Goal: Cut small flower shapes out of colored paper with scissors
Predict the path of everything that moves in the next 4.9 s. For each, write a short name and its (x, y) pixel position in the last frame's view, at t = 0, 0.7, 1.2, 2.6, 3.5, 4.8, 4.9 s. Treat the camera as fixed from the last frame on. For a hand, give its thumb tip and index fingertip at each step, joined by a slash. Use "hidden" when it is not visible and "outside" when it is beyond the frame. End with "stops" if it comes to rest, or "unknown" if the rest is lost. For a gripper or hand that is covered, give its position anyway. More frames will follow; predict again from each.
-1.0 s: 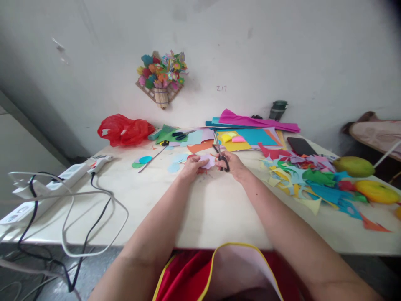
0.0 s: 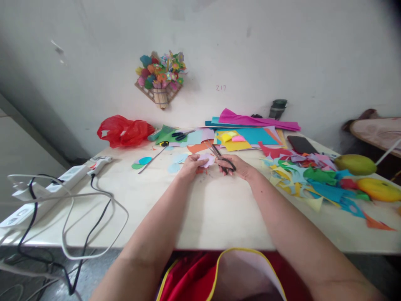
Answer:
black-handled scissors: (221, 159) (220, 160) (221, 160) (217, 164) (220, 163) (220, 169) (220, 169)
left hand: (209, 160)/(206, 161) (208, 159)/(206, 160) (209, 159)/(208, 163) (207, 158)/(206, 158) (206, 158)/(207, 157) (205, 156)/(209, 151) (205, 155)/(208, 156)
right hand: (215, 163)/(217, 165) (214, 165)/(217, 167) (214, 165)/(216, 166) (213, 170)/(214, 169) (214, 167)/(216, 161) (216, 156)/(216, 157) (213, 160)/(215, 156)

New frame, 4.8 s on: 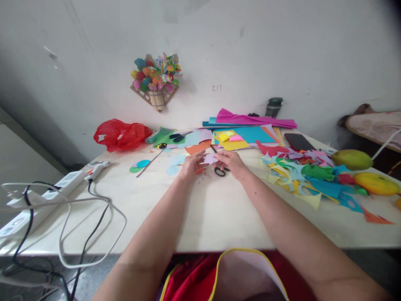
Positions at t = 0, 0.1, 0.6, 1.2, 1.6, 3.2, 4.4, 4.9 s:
lilac paper flower: (210, 157) (209, 158) (209, 160) (210, 163) (208, 161) (167, 174) stops
left hand: (203, 157)/(207, 152) (203, 155)/(206, 156) (207, 160)/(204, 162) (211, 162)/(206, 164) (209, 159)/(203, 161) unknown
right hand: (213, 156)/(214, 157) (211, 160)/(213, 157) (216, 156)/(213, 153) (212, 163)/(214, 162) (212, 160)/(214, 162) (221, 160)/(220, 159) (212, 171)/(212, 164) (218, 168)/(214, 162)

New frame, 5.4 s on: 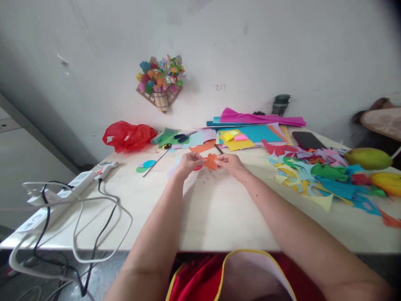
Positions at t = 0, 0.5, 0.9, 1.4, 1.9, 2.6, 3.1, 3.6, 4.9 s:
orange paper flower: (211, 161) (216, 155) (216, 156) (219, 152) (213, 157) (212, 159) stops
red paper circle: (197, 166) (197, 166) (197, 166) (204, 155) (209, 160) (209, 165) hidden hidden hidden
left hand: (208, 160)/(201, 161) (190, 156)/(186, 158) (196, 163)/(190, 165) (201, 157)/(194, 160) (208, 160)/(202, 161) (214, 161)/(209, 162) stops
right hand: (214, 161)/(214, 160) (220, 157)/(221, 158) (220, 158)/(221, 159) (221, 153)/(223, 155) (215, 158)/(219, 159) (215, 158)/(218, 154) (215, 157)/(217, 161) (214, 159)/(221, 163) (217, 151)/(218, 160)

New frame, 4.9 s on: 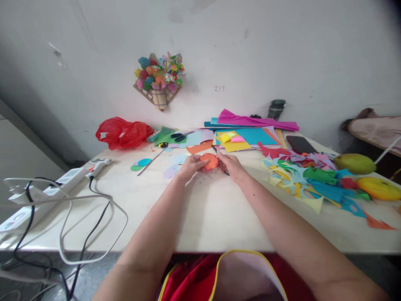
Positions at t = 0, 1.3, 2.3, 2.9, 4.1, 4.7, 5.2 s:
right hand: (215, 152)/(215, 161) (210, 160)/(215, 164) stops

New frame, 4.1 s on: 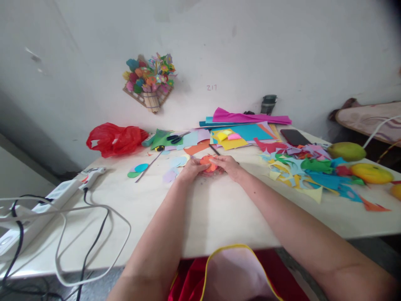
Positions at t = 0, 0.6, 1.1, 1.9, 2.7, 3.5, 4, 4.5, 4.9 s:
black-handled scissors: hidden hidden hidden (223, 164) (222, 157) (209, 165) stops
orange paper flower: (209, 163) (209, 162) (209, 161) (201, 156) (193, 152) stops
left hand: (212, 166)/(212, 166) (213, 164)/(212, 165) (212, 163)/(212, 164) (206, 156)/(204, 157) (197, 151)/(196, 152) (195, 150)/(194, 151) (197, 151)/(196, 151) stops
right hand: (210, 159)/(212, 165) (210, 161)/(215, 165) (209, 160)/(216, 164) (229, 168)/(227, 163) (215, 160)/(215, 158) (202, 164)/(207, 170) stops

